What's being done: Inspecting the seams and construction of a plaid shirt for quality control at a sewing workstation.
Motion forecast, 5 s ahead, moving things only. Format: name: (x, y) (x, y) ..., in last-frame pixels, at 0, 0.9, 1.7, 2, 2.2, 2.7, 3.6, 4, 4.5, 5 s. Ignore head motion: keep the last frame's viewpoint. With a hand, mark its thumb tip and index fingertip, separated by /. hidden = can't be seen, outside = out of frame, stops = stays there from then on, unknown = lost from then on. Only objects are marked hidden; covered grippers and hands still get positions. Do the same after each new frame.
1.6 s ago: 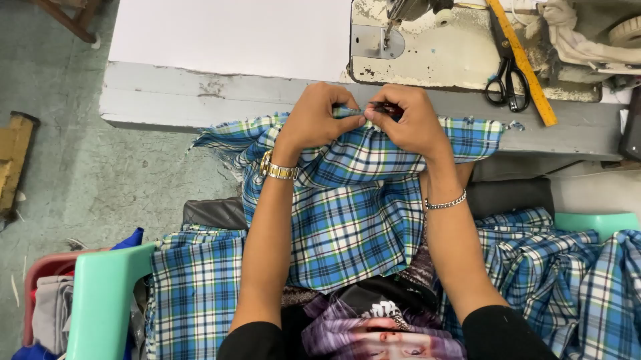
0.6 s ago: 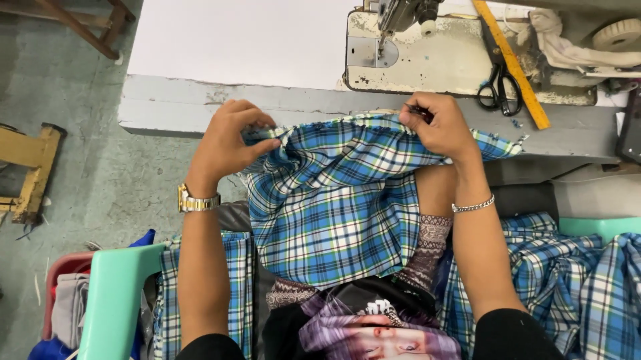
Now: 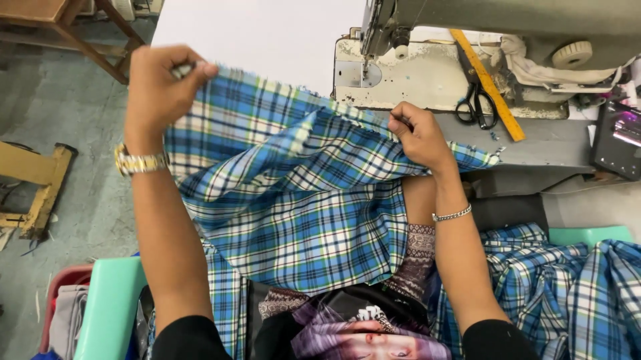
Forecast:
blue plaid shirt piece: (295, 180) (317, 191) (322, 185) (322, 180) (325, 175) (326, 189) (322, 192) stops
small dark red thread snips: (405, 122) (398, 133) (394, 132) (391, 130) (399, 116) (379, 125) (381, 132) stops
left hand: (222, 62)/(204, 83) (341, 140)/(351, 126) (359, 132)/(360, 132) (360, 132)/(362, 132) (360, 132)/(363, 132) (358, 136)/(359, 134) (352, 137)/(347, 138) (354, 137)/(352, 136) (353, 136)/(354, 133) (359, 136)/(350, 140)
right hand: (387, 119)/(395, 130) (375, 140)/(379, 136) (371, 139)/(376, 130) (368, 143)/(374, 128) (385, 114)/(381, 113) (357, 124)/(367, 124) (360, 130)/(370, 131) (360, 129)/(370, 131) (362, 130)/(372, 130) (367, 127)/(376, 132)

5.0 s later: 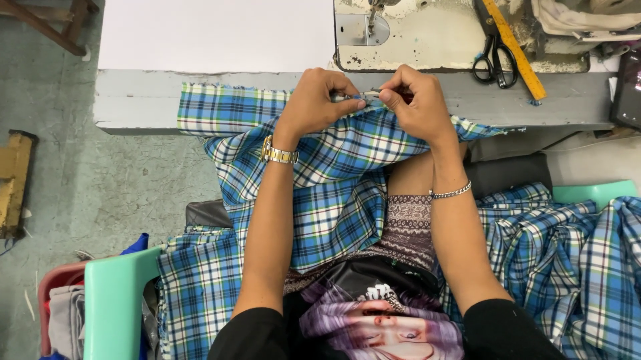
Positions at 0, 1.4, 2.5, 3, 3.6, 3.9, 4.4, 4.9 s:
small dark red thread snips: (398, 93) (390, 96) (393, 97) (398, 96) (393, 99) (390, 101) (387, 101) (393, 100)
right hand: (379, 92)/(386, 97) (365, 95)/(375, 95) (370, 92)/(377, 92) (374, 88)/(379, 95) (369, 96)/(374, 98) stops

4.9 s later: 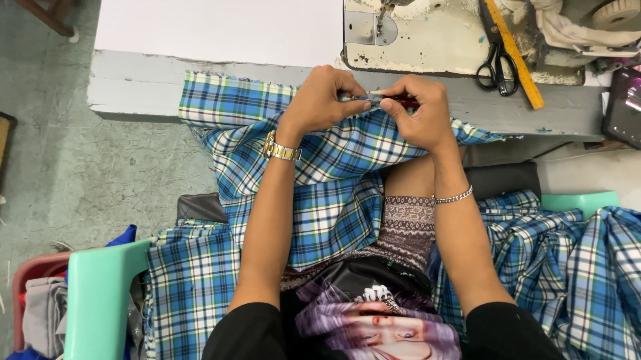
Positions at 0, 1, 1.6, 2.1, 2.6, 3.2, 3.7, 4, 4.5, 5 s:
left hand: (370, 104)/(371, 99) (372, 102)/(363, 104) (368, 105)/(363, 106) (365, 99)/(359, 111) (363, 98)/(340, 111) (368, 91)/(355, 107) (371, 103)/(368, 105) (372, 100)/(366, 103) (368, 98)/(366, 107) (370, 106)/(366, 107)

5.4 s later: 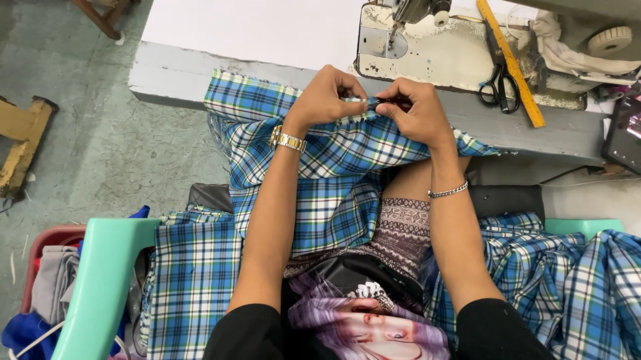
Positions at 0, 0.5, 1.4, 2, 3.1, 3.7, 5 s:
blue plaid shirt piece: (327, 164) (326, 164) (328, 164) (329, 165) (337, 157) (327, 149) (338, 145)
left hand: (370, 107)/(365, 111) (370, 109)/(366, 111) (370, 114)/(370, 110) (370, 114)/(369, 111) (377, 102)/(368, 109) (343, 216)/(343, 201) (364, 95)/(361, 76)

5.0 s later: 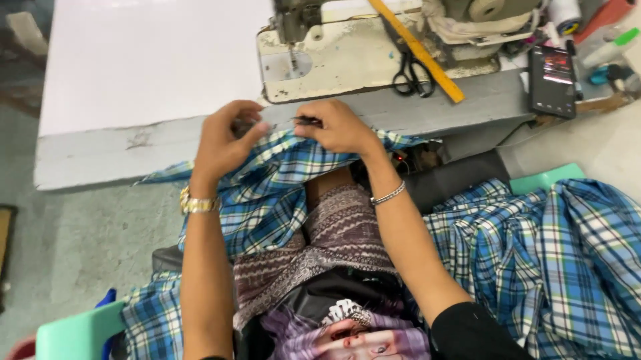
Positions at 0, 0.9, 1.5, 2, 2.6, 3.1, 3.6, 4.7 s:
blue plaid shirt piece: (265, 182) (262, 183) (268, 178) (263, 183) (248, 188) stops
small dark red thread snips: (309, 121) (313, 122) (309, 122) (308, 121) (285, 132) (290, 132) stops
left hand: (271, 128)/(262, 110) (278, 139)/(263, 148) (275, 141)/(261, 149) (274, 147)/(267, 151) (276, 144)/(265, 154) (275, 143)/(267, 150) (272, 138)/(260, 153) (270, 137)/(261, 149)
right hand: (292, 130)/(298, 131) (291, 135)/(301, 139) (291, 142)/(297, 140) (286, 129)/(292, 135) (276, 135)/(273, 138) (276, 134)/(285, 135) (274, 135)/(286, 139) (270, 134)/(290, 138)

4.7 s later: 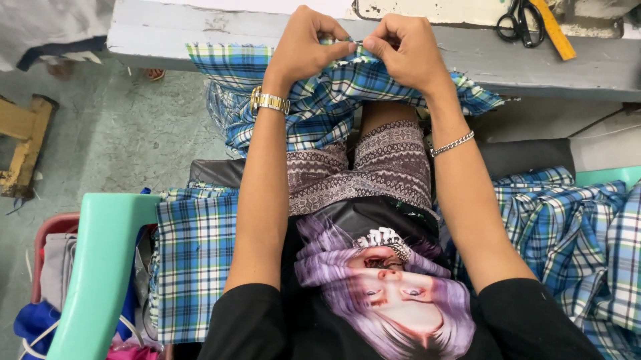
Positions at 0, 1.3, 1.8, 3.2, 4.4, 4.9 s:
small dark red thread snips: (386, 42) (385, 39) (383, 41) (377, 45) stops
left hand: (358, 43)/(344, 56) (357, 36)/(349, 50) (353, 59)/(354, 49) (359, 55)/(345, 58) stops
right hand: (359, 39)/(376, 52) (363, 37)/(378, 51) (367, 34)/(372, 39) (361, 45)/(363, 42) (354, 47)/(360, 42) (352, 48)/(357, 46)

